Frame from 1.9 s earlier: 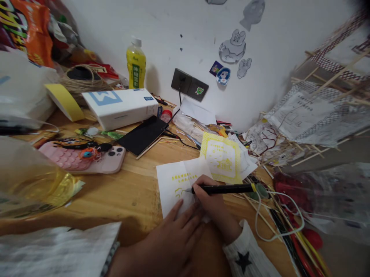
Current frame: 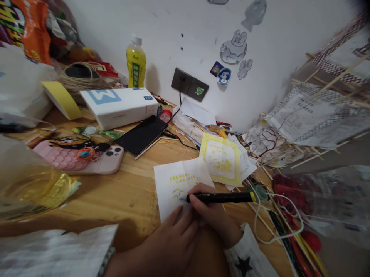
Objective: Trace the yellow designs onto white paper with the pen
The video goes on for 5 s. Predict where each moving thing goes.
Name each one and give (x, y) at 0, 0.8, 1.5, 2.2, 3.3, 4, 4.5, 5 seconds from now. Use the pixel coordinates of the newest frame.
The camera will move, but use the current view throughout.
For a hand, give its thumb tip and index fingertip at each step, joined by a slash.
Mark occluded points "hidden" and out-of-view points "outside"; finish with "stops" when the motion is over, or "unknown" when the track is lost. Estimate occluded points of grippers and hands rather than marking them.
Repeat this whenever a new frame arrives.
black marker pen with yellow end: (221, 198) (221, 196) (222, 196) (228, 192) (229, 195) (222, 202) (225, 197) (226, 194)
right hand: (190, 196)/(188, 201) (191, 195)/(189, 200) (191, 194)/(190, 199) (199, 189)/(198, 194) (199, 193)/(197, 195) (192, 199)/(191, 206) (195, 194)/(194, 200) (198, 191)/(197, 197)

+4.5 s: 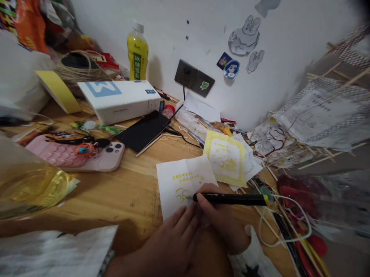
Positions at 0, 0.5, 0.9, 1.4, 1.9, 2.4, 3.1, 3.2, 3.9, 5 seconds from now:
black marker pen with yellow end: (230, 199) (232, 196) (230, 193) (231, 194) (231, 192) (235, 197) (229, 197) (229, 197) (230, 194) (232, 190)
white paper sheet with yellow drawing: (188, 189) (188, 189) (188, 189) (188, 189) (188, 189) (182, 194) stops
left hand: (201, 261)/(205, 219) (201, 263)/(204, 223) (202, 262)/(203, 223) (201, 263)/(203, 224) (202, 262)/(204, 223) (201, 261)/(203, 222) (201, 260)/(202, 220) (201, 261)/(201, 221) (199, 261)/(201, 222) (200, 260)/(199, 227)
right hand: (198, 194)/(197, 200) (201, 191)/(200, 198) (201, 190)/(199, 195) (202, 189)/(200, 195) (202, 190)/(202, 197) (203, 193)/(200, 197) (197, 194)/(196, 198) (198, 194)/(197, 197) (200, 191)/(199, 196) (204, 188)/(203, 194)

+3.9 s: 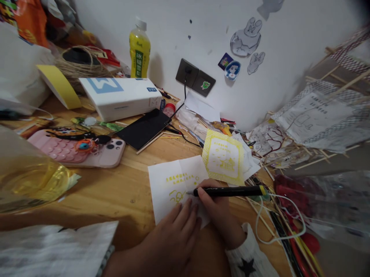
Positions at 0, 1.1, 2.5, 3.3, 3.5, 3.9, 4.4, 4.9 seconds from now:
black marker pen with yellow end: (228, 192) (230, 188) (230, 185) (232, 184) (231, 184) (232, 184) (232, 183) (238, 191)
right hand: (199, 189)/(198, 194) (203, 186)/(202, 192) (203, 184)/(203, 190) (208, 184)/(208, 190) (207, 185)/(207, 191) (206, 183)/(207, 189) (208, 183)/(209, 190) (203, 186)/(203, 191)

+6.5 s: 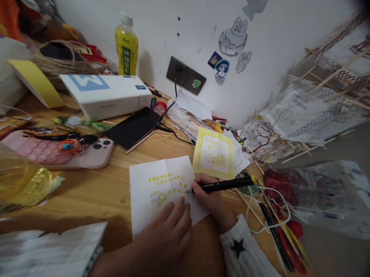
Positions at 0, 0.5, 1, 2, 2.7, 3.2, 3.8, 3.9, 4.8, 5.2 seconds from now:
black marker pen with yellow end: (223, 185) (223, 185) (223, 184) (223, 184) (231, 187) (227, 196) (215, 197) (214, 197) (219, 195) (221, 192)
white paper sheet with yellow drawing: (166, 194) (166, 194) (166, 194) (166, 194) (172, 192) (174, 189) stops
right hand: (193, 184)/(194, 191) (192, 185)/(194, 193) (193, 184)/(194, 192) (194, 184)/(195, 191) (201, 175)/(199, 178) (195, 184)/(192, 180) (183, 195)/(181, 203) (183, 195)/(180, 203) (187, 189)/(185, 196) (191, 185)/(190, 192)

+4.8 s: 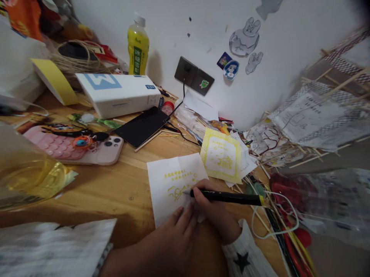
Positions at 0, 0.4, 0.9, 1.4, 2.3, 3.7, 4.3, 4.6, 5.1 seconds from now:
black marker pen with yellow end: (225, 197) (228, 194) (228, 189) (228, 185) (230, 183) (232, 195) (226, 192) (226, 192) (229, 190)
right hand: (194, 189)/(191, 197) (197, 185)/(196, 192) (199, 182)/(199, 191) (200, 181)/(201, 189) (205, 181)/(204, 188) (200, 186)/(197, 185) (195, 192)/(196, 200) (196, 191)/(196, 198) (198, 187)/(197, 194)

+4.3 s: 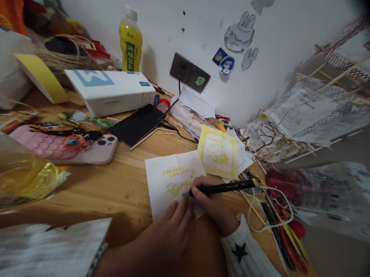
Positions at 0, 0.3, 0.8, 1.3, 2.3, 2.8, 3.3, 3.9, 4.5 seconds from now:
black marker pen with yellow end: (222, 189) (223, 188) (225, 186) (226, 185) (232, 180) (223, 189) (222, 190) (224, 187) (226, 185)
right hand: (192, 189)/(193, 197) (192, 188)/(193, 195) (194, 184)/(194, 191) (197, 181)/(198, 190) (203, 181)/(203, 190) (190, 189)/(191, 196) (191, 189)/(190, 196) (193, 183)/(192, 189) (196, 181)/(197, 189)

